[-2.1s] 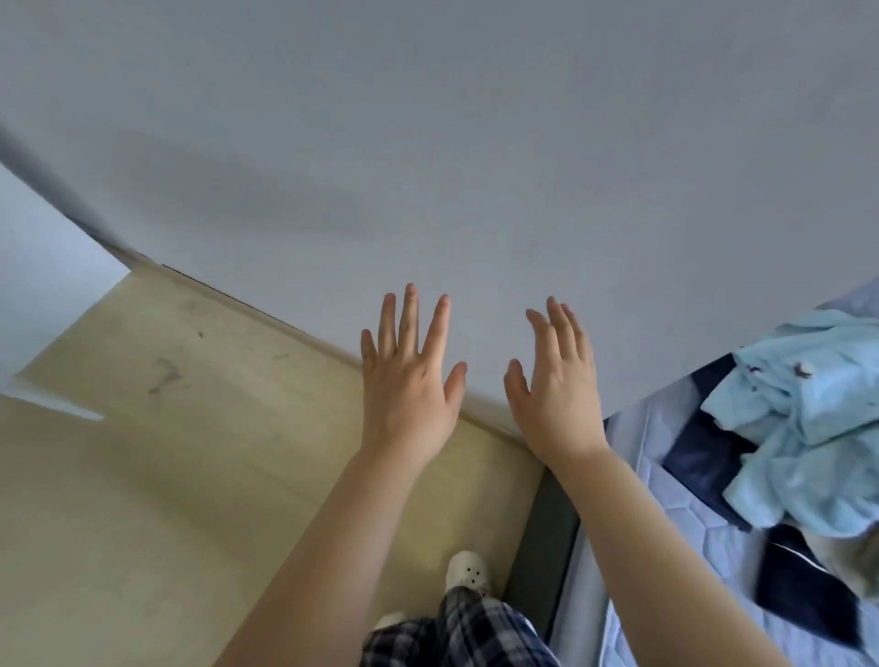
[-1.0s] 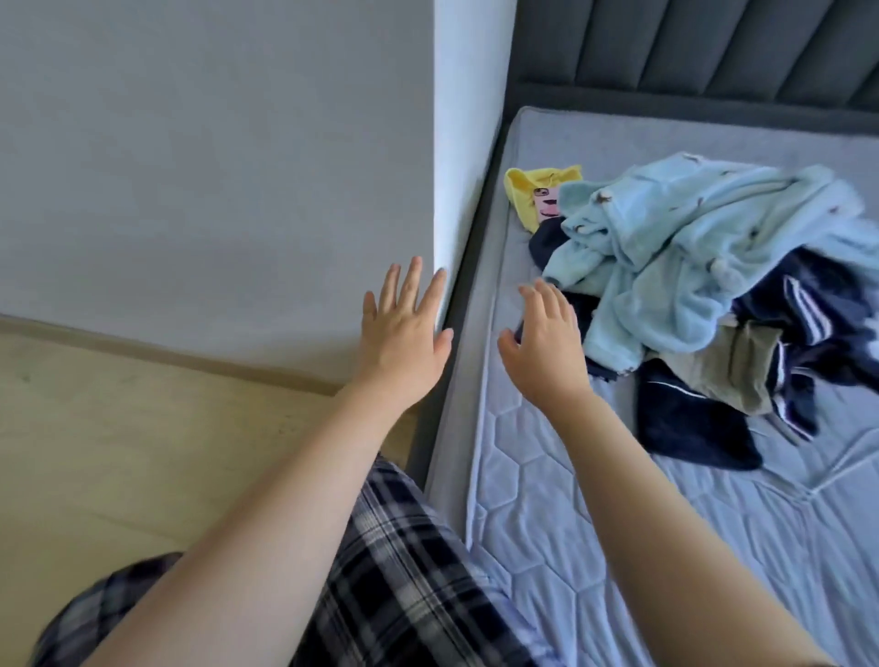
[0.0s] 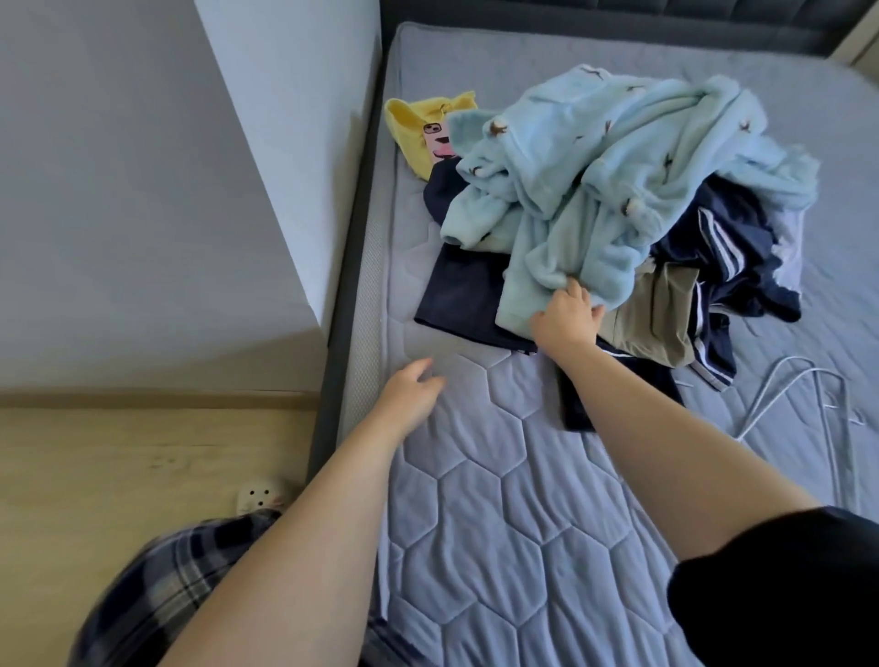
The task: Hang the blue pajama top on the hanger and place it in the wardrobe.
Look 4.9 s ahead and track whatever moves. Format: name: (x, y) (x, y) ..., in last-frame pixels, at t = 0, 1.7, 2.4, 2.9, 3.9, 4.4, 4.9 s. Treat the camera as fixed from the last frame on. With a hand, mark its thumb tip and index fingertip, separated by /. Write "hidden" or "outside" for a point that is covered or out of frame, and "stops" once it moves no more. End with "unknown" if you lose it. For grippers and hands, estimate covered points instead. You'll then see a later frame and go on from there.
light blue fleece pajama top: (570, 199) (559, 251) (566, 262) (562, 285) (471, 312) (465, 327) (454, 333)
left hand: (438, 374)/(429, 353) (351, 380)/(364, 388) (307, 384)/(323, 389) (357, 416)/(333, 344) (270, 385)/(289, 358) (311, 385)/(321, 381) (390, 430)/(377, 361)
right hand: (546, 313)/(556, 299) (557, 358)/(606, 378) (432, 356)/(422, 304) (405, 358)/(399, 363) (408, 389)/(396, 338) (378, 412)/(408, 446) (483, 460)/(497, 455)

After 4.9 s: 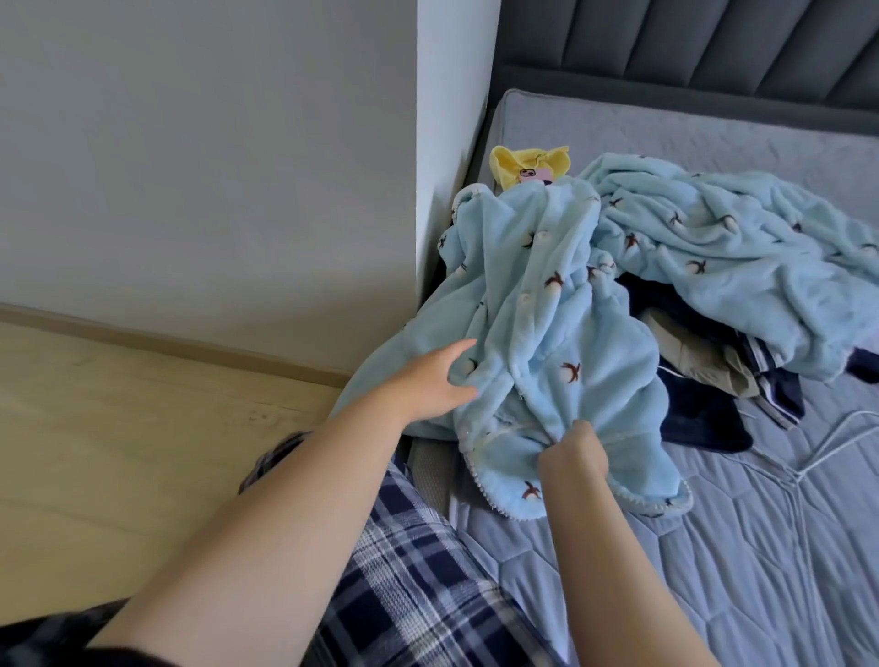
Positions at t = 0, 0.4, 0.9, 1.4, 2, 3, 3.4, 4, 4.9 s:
light blue fleece pajama top: (529, 337) (532, 332) (515, 333) (511, 330) (509, 336) stops
left hand: (480, 387)/(473, 335) (469, 403)/(483, 376) (465, 365)/(483, 361) (467, 354)/(471, 369) (468, 352)/(456, 381) (473, 380)/(460, 394) (483, 372)/(444, 391) (483, 382)/(478, 403) (488, 394)/(480, 388)
right hand: (549, 435)/(562, 435) (538, 399)/(531, 379) (492, 362)/(513, 390) (476, 357)/(479, 372) (484, 359)/(479, 377) (494, 384)/(494, 395) (494, 368)/(491, 384) (487, 377)/(488, 372) (490, 389)/(483, 387)

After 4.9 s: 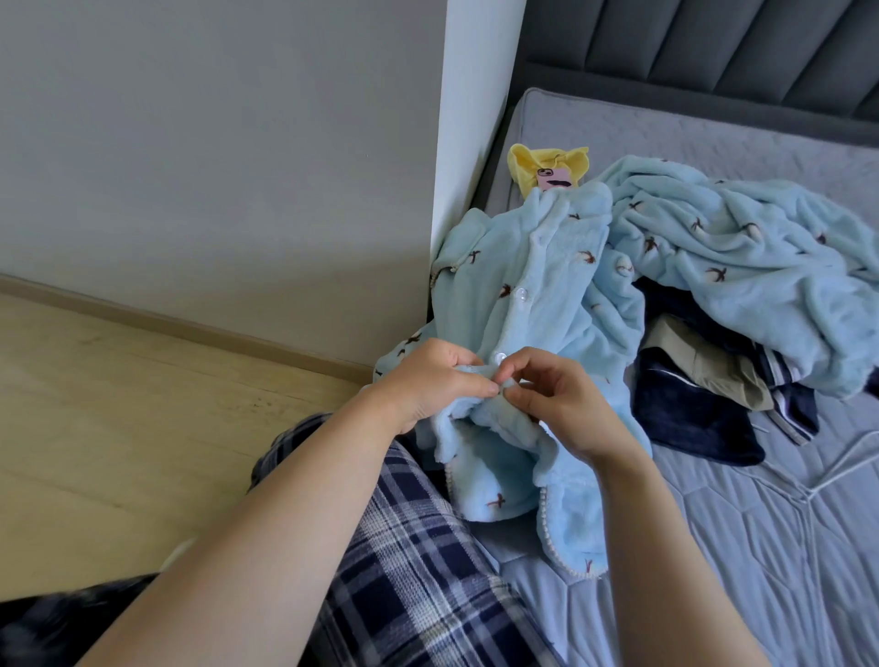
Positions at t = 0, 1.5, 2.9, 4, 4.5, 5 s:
light blue fleece pajama top: (522, 337) (516, 340) (497, 349) (491, 332) (443, 293) (190, 255)
left hand: (499, 391)/(491, 385) (489, 377)/(490, 372) (446, 301)/(467, 322) (457, 330)/(480, 304) (397, 264)/(405, 229) outside
right hand: (501, 386)/(495, 384) (560, 369)/(537, 350) (584, 341)/(597, 339) (520, 377)/(518, 364) (465, 312)/(452, 300) outside

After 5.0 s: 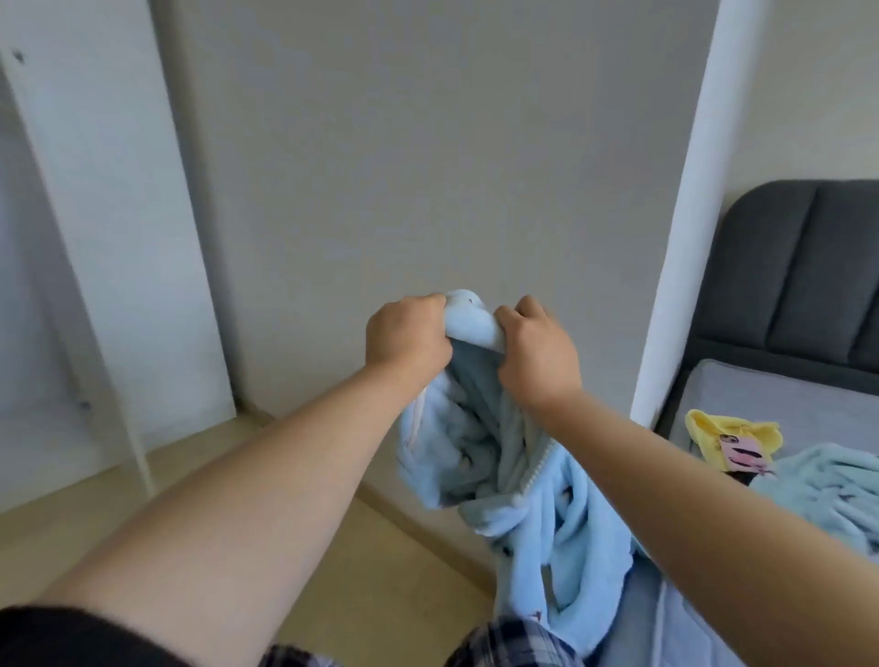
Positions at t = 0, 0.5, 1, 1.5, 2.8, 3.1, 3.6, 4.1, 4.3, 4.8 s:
light blue fleece pajama top: (508, 474) (368, 429) (317, 460) (386, 479) (366, 488) (345, 485) (413, 433) (734, 388) (777, 549) outside
left hand: (421, 333)/(432, 326) (242, 244)/(263, 192) (202, 284)/(211, 296) (214, 333)/(217, 343) (263, 288)/(254, 284) (275, 280)/(268, 275) (294, 193)/(307, 175) (530, 70)/(519, 18) (594, 277)/(587, 255) (655, 516)/(643, 480)
right hand: (519, 353)/(505, 337) (455, 251)/(441, 226) (453, 280)/(459, 270) (485, 285)/(491, 281) (459, 354)/(451, 351) (465, 391)/(459, 383) (580, 220)/(569, 215) outside outside outside

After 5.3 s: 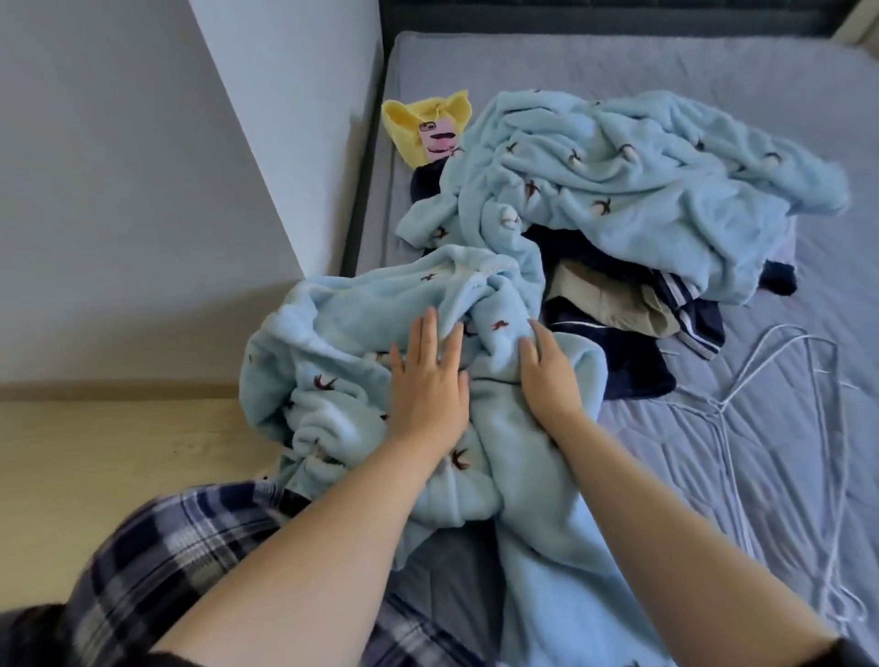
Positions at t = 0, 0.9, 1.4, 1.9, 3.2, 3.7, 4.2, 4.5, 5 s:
light blue fleece pajama top: (439, 399) (447, 408) (447, 408) (438, 412) (434, 408) (384, 408) (395, 410) (401, 406) (411, 406)
white wire hanger: (783, 440) (815, 449) (873, 386) (473, 259) (433, 311) (305, 298) (128, 293) (147, 311) (208, 341)
left hand: (461, 370)/(454, 322) (559, 451)/(571, 419) (552, 449)/(562, 423) (397, 385)/(416, 377) (249, 345)/(253, 360) (335, 312)/(330, 330) (246, 288)/(252, 302) (212, 325)/(207, 318) (231, 335)/(243, 334)
right hand: (525, 336)/(524, 321) (729, 453)/(729, 438) (780, 399)/(773, 382) (547, 218)/(536, 219) (502, 268)/(488, 267) (381, 240)/(363, 248) (307, 236)/(289, 226) (417, 272)/(446, 259) (496, 215)/(498, 221)

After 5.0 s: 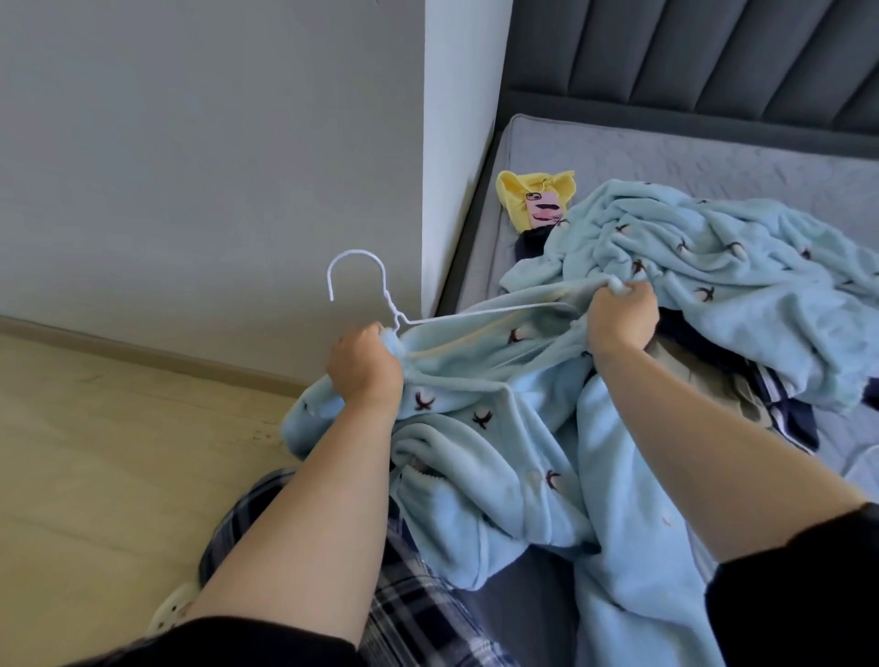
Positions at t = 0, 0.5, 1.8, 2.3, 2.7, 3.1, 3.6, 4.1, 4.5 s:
light blue fleece pajama top: (508, 440) (455, 405) outside outside outside outside outside outside outside
white wire hanger: (419, 344) (372, 296) outside outside outside outside outside outside outside
left hand: (370, 344)/(376, 346) (316, 297)/(324, 290) unknown
right hand: (616, 288)/(613, 293) (397, 248)/(398, 229) unknown

